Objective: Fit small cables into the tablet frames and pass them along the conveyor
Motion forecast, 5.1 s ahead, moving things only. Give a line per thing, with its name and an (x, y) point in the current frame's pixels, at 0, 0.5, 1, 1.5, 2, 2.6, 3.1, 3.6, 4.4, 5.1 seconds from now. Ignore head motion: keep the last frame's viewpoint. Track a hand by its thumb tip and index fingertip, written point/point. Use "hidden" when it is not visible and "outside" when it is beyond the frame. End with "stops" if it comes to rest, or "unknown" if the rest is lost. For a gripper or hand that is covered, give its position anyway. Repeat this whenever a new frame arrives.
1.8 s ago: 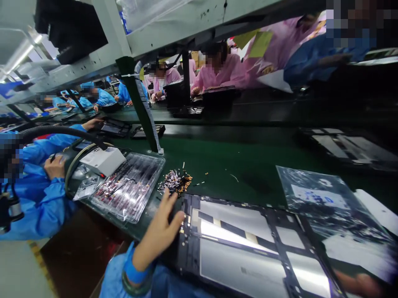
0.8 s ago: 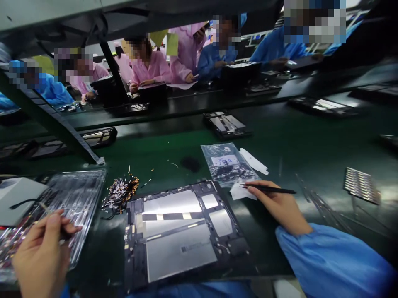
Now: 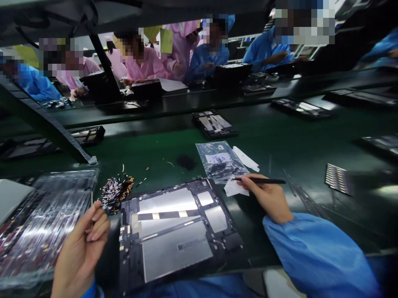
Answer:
black tweezers: (262, 180) (184, 179) (173, 180) (174, 181) (168, 183) (180, 169) (184, 165) (147, 215) (158, 178) (149, 213)
thin black flex cable: (92, 201) (150, 193) (151, 191) (152, 191) (147, 193) (100, 190) (127, 190) (141, 197) (141, 196) (131, 200)
left hand: (97, 210)/(97, 206) (156, 205)/(164, 196) (157, 203)/(158, 199) (153, 204)/(156, 201) (161, 207)/(158, 205) (96, 188)/(107, 189) (127, 198)/(135, 196) (143, 200)/(150, 199) (136, 198)/(137, 193) (123, 200)/(127, 203)
right hand: (242, 177)/(242, 178) (167, 189)/(173, 188) (159, 183)/(164, 185) (159, 186)/(164, 188) (158, 183)/(162, 190) (161, 178)/(170, 178) (168, 169)/(166, 175) (149, 196)/(149, 199) (138, 184)/(139, 189) (139, 201)/(136, 202)

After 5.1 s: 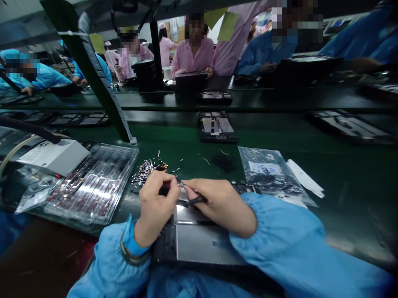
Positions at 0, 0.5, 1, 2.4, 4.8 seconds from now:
black tweezers: (197, 199) (254, 174) (218, 212) hidden (315, 214)
black tablet frame with silver panels: (204, 227) (204, 227) (204, 227) (204, 227) (210, 188)
thin black flex cable: (178, 182) hidden hidden (217, 190) hidden
right hand: (189, 185)/(182, 185) (235, 171)/(229, 167) (225, 193)/(211, 188) (239, 197)/(225, 192) (287, 208)/(262, 204)

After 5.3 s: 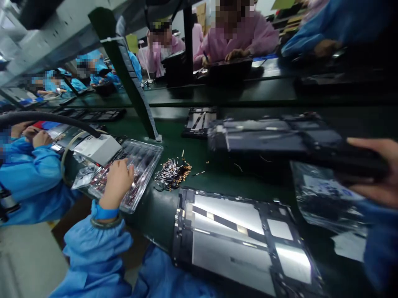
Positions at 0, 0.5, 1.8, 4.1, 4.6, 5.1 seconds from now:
black tweezers: (390, 198) (361, 149) (315, 175) outside (292, 204) (287, 191)
black tablet frame with silver panels: (236, 156) (233, 121) stops
thin black flex cable: hidden hidden (203, 171) hidden (231, 193) (207, 182)
left hand: (132, 166)/(128, 160) (119, 168)/(116, 167) (199, 176)/(206, 182) (198, 187)/(201, 183) (246, 207)/(251, 214) (223, 193)/(224, 195)

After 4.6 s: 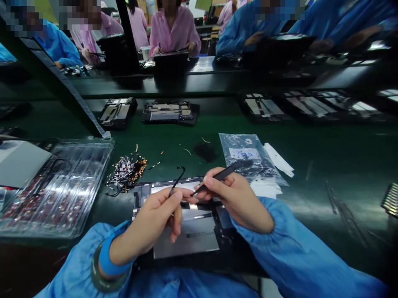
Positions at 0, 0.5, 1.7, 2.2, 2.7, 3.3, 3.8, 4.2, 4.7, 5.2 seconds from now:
black tweezers: (218, 177) (215, 167) (176, 202) (195, 189) (171, 223) (211, 175) (193, 195) (186, 205) (183, 205) hidden
thin black flex cable: (177, 181) (155, 176) (166, 183) (179, 204) (165, 212) (199, 197) hidden hidden hidden (187, 188)
left hand: (187, 191)/(195, 194) (169, 184)/(173, 184) (164, 189)/(164, 184) (142, 196)/(145, 197) (157, 198)/(161, 200) (119, 201)/(121, 202) unknown
right hand: (201, 178)/(204, 182) (196, 168)/(200, 172) (172, 189)/(169, 191) (175, 189)/(175, 197) (164, 206)/(162, 210) (185, 181)/(188, 190) (194, 183)/(184, 180) (191, 191)/(182, 186) (190, 190)/(183, 186) (207, 192)/(196, 188)

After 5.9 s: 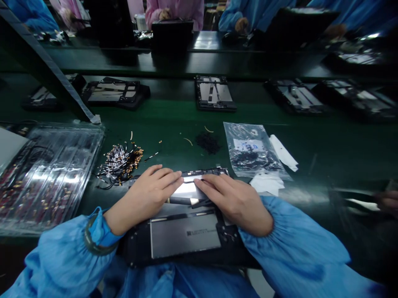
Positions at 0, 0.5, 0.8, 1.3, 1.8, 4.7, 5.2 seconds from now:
black tweezers: hidden (275, 197) (276, 206) (208, 183) (210, 170) hidden hidden
black tablet frame with silver panels: (183, 215) (183, 215) (174, 196) (176, 202) (175, 204) (151, 99) (135, 94)
thin black flex cable: (189, 181) (191, 181) (177, 161) (183, 166) (184, 168) hidden hidden
left hand: (167, 188)/(183, 182) (177, 178)/(174, 175) (163, 160)/(160, 163) (163, 163)/(159, 164) (170, 161)/(161, 166) (106, 163)/(98, 150) (119, 163)/(118, 155)
right hand: (210, 187)/(197, 181) (251, 188)/(245, 183) (251, 195)/(241, 197) (200, 170)/(200, 159) (209, 166)/(207, 169) (177, 90)/(177, 95) unknown

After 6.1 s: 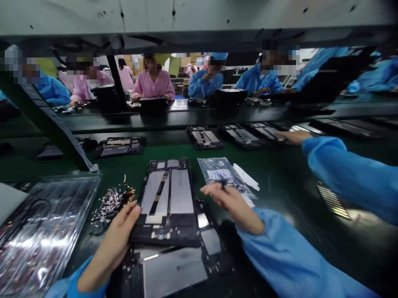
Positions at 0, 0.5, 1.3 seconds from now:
black tweezers: hidden (271, 205) (258, 200)
black tablet frame with silver panels: (168, 201) (176, 254) (176, 251)
left hand: (144, 207)/(141, 202) (150, 217)/(151, 210) (153, 214)/(155, 209)
right hand: (209, 187)/(211, 196) (251, 199)/(252, 197) (242, 196)/(244, 196)

